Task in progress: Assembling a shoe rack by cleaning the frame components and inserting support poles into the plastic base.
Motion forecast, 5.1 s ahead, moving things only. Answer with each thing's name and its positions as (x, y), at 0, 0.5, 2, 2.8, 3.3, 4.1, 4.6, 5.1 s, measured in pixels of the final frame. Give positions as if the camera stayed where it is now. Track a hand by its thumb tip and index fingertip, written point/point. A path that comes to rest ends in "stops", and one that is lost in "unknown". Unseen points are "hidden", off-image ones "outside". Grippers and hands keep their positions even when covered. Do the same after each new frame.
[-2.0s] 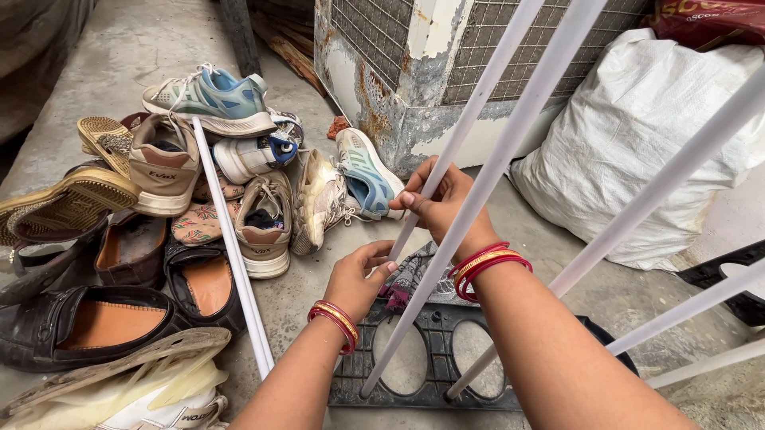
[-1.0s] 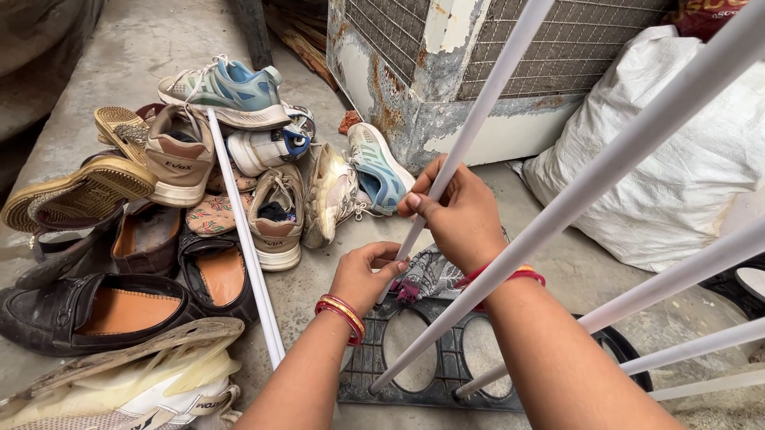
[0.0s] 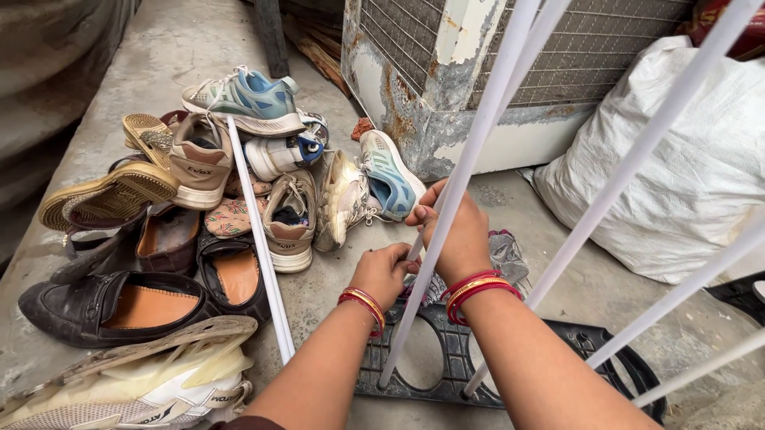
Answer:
white plastic pole: (504, 96) (447, 160) (462, 118) (489, 102) (489, 102) (489, 102) (528, 5) outside
white plastic pole: (258, 239) (258, 239) (258, 229) (263, 246) (270, 231) outside outside hidden
white plastic pole: (264, 241) (264, 241) (262, 229) (267, 246) (275, 232) outside outside hidden
left hand: (408, 262)/(416, 258) (407, 259)/(409, 250) (298, 273)/(275, 252) (301, 289)/(279, 259) (302, 275)/(285, 240) (422, 111)/(420, 84) (498, 42)/(497, 11) outside/(563, 42)
right hand: (421, 206)/(422, 204) (412, 208)/(412, 203) (417, 182)/(408, 200) (657, 99)/(586, 63) (573, 75)/outside outside outside outside

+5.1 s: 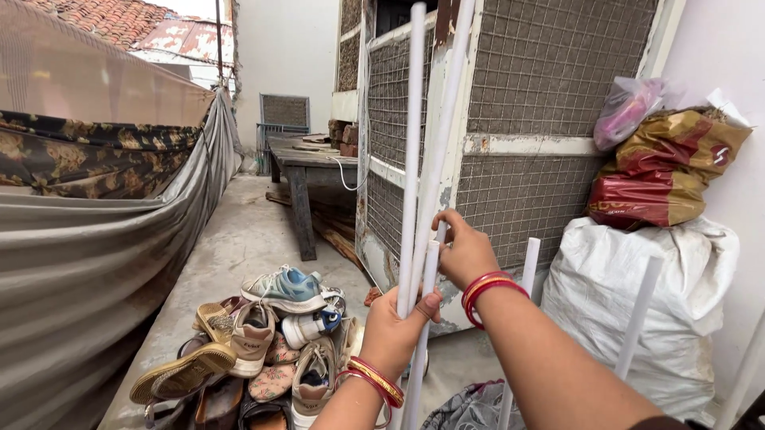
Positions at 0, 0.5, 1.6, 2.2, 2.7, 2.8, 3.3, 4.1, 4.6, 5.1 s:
white plastic pole: (440, 235) (431, 226) hidden (425, 320) stops
white plastic pole: (409, 227) (414, 244) (401, 232) (394, 104) outside (573, 12) (540, 151) (458, 178) (454, 285) (441, 335)
white plastic pole: (429, 203) (441, 223) (434, 213) (409, 47) (566, 159) outside (571, 90) (729, 178) (595, 303) (577, 347)
left hand: (437, 294)/(437, 304) (440, 307)/(444, 322) (435, 311)/(441, 312) (431, 51)/(451, 67) outside outside/(614, 19) (554, 193)/(564, 177) (481, 253)/(507, 239) (478, 350)/(489, 344) (473, 382)/(479, 377)
right hand: (436, 244)/(434, 225) (427, 235)/(423, 212) (443, 249)/(472, 185) (558, 150)/(551, 107) (760, 37)/outside (745, 67)/outside (621, 142)/(624, 104) (586, 246)/(600, 251) (545, 356)/(554, 361) (548, 374)/(560, 393)

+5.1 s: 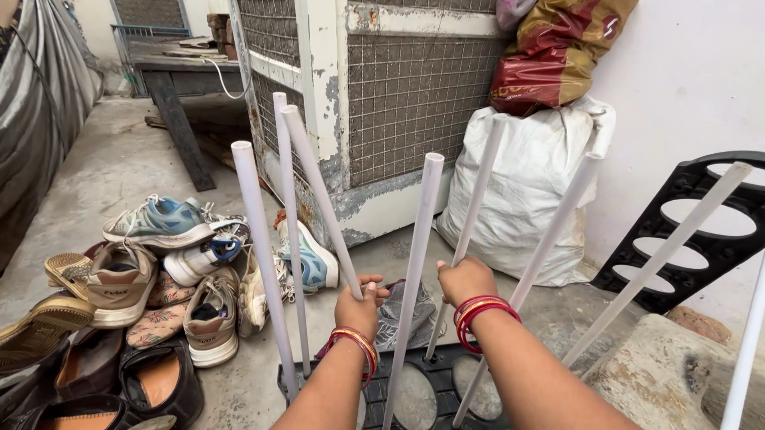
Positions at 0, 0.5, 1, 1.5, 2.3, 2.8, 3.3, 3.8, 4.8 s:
white plastic pole: (337, 245) (337, 245) (338, 244) (351, 239) (368, 239) (370, 237) (370, 232) (378, 225) (399, 205)
white plastic pole: (466, 233) (454, 245) (454, 247) (446, 242) (453, 241) (452, 243) (458, 241) (440, 197) (440, 197)
left hand: (373, 285)/(379, 279) (370, 289)/(379, 286) (369, 291)/(377, 288) (380, 291)/(386, 288) (384, 306)/(394, 305) (386, 304)/(399, 311) (384, 301)/(397, 312) (391, 298)/(398, 310) (380, 278)/(380, 271)
right hand: (440, 262)/(452, 278) (435, 273)/(447, 285) (435, 280)/(448, 288) (430, 280)/(443, 287) (434, 279)/(445, 285) (434, 278)/(447, 282) (435, 273)/(454, 266) (413, 253)/(419, 235) (387, 161)/(393, 184)

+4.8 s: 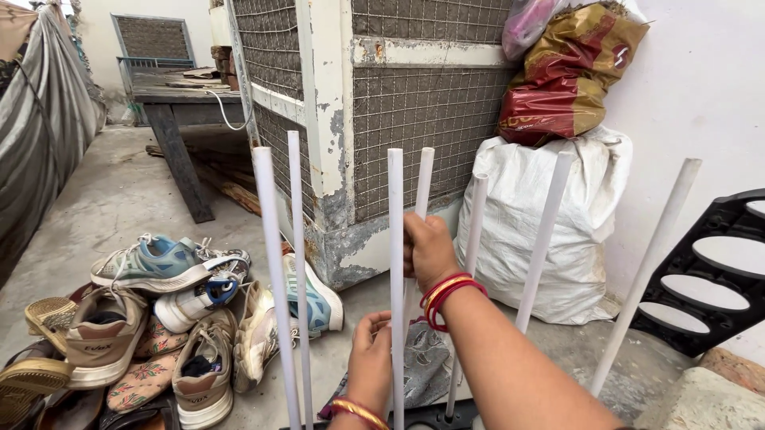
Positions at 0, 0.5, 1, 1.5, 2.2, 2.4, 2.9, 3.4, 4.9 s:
white plastic pole: (414, 257) (379, 276) (381, 282) (386, 288) (371, 297) (385, 295) (400, 298) (511, 331) (511, 331)
white plastic pole: (470, 269) (470, 269) (470, 269) (470, 269) (470, 269) (470, 269) (470, 269) (470, 269) (542, 328)
left hand: (391, 331)/(391, 322) (427, 393)/(434, 375) (455, 411)/(453, 381) (438, 395)/(441, 395) (419, 361)/(410, 403) (411, 357)/(398, 398) (412, 354)/(403, 397) (414, 358)/(405, 404) (513, 333)/(507, 336)
right hand: (401, 212)/(407, 237) (357, 224)/(386, 236) (365, 226)/(394, 239) (373, 211)/(378, 230) (350, 239)/(384, 252) (366, 231)/(399, 247) (374, 229)/(379, 254) (431, 293)/(421, 271) (540, 411)/(528, 395)

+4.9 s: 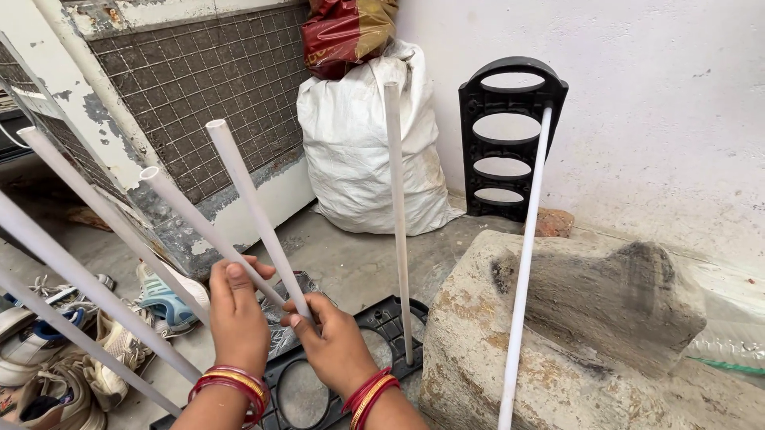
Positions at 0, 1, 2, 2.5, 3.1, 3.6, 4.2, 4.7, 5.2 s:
white plastic pole: (227, 251) (279, 205) (254, 222) (262, 243) (281, 211) (172, 235) stops
off-white plastic pole: (400, 227) (400, 227) (400, 227) (400, 227) (400, 227) (400, 227) (400, 227) (381, 211) (279, 239)
left hand: (232, 263)/(254, 265) (267, 199)/(285, 227) (217, 202)/(253, 220) (245, 200)/(251, 221) (291, 204)/(277, 223) (253, 223)/(240, 202) (311, 220)/(288, 195) (275, 245)/(284, 247) (166, 256)/(176, 254)
right hand: (293, 317)/(289, 308) (298, 346)/(293, 319) (295, 343)/(297, 353) (278, 321)/(284, 331) (288, 319)/(292, 328) (284, 329)/(286, 320) (344, 288)/(347, 243) (383, 278)/(390, 286) (307, 314)/(321, 324)

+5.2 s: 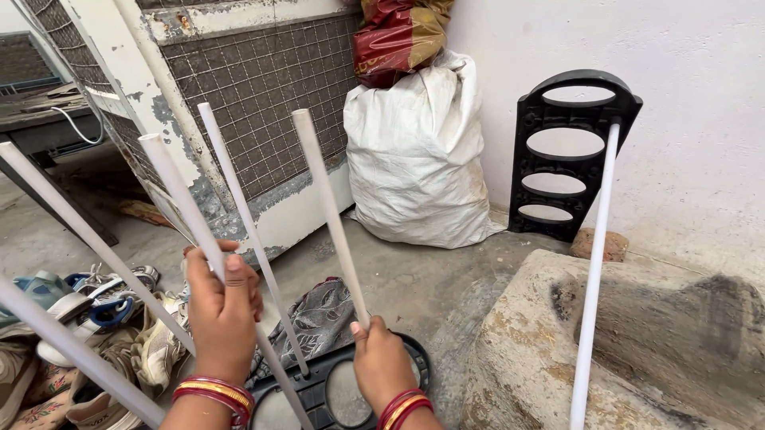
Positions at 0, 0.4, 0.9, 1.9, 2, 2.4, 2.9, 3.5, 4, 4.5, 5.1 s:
off-white plastic pole: (338, 245) (326, 251) (360, 263) stops
black rack side panel with one white pole attached: (564, 162) (564, 162) (564, 162) (512, 163) (506, 163) (502, 165) (509, 165) (510, 166) (513, 174) (507, 175) (492, 183)
left hand: (237, 254)/(243, 252) (251, 261)/(215, 230) (273, 254)/(301, 256) (321, 285)/(332, 289) (321, 288)/(332, 293) (328, 290)/(341, 295) (304, 273)/(291, 258) (451, 339)/(437, 322) (440, 328)/(441, 348) (424, 316)/(438, 314) (418, 339)/(431, 373)
right hand: (356, 323)/(368, 334) (341, 335)/(354, 346) (462, 281)/(456, 262) (546, 281)/(530, 257) (537, 283)/(522, 260) (521, 281)/(519, 259) (490, 281)/(504, 260) (453, 292)/(468, 265) (443, 291)/(457, 273) (417, 313)/(418, 300) (444, 295)/(452, 262)

